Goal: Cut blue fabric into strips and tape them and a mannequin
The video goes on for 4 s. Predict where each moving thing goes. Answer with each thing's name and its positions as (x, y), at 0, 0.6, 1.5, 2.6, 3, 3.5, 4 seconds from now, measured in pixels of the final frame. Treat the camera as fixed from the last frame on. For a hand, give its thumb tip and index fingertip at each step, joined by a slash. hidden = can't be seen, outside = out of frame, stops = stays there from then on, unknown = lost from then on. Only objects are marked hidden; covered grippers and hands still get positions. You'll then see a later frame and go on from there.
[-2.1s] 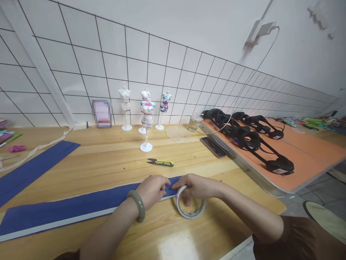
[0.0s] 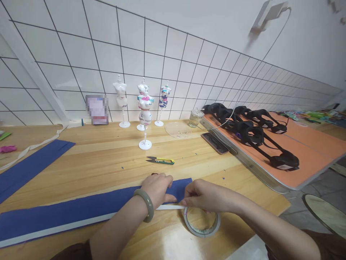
roll of white tape: (202, 220) (203, 211) (205, 211) (208, 203) stops
left hand: (176, 200)/(171, 189) (180, 196)/(171, 183) (184, 188)/(177, 181) (182, 189)/(176, 186) (184, 186)/(177, 185) (156, 195)/(155, 201) (155, 201)/(157, 204)
right hand: (182, 203)/(191, 208) (184, 199)/(192, 204) (187, 199)/(192, 200) (192, 192)/(193, 194) stops

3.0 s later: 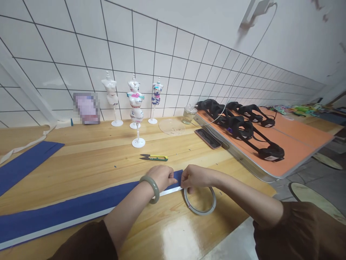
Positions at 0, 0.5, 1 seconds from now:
left hand: (177, 182)/(170, 181) (148, 191)/(147, 197) (148, 197)/(150, 201)

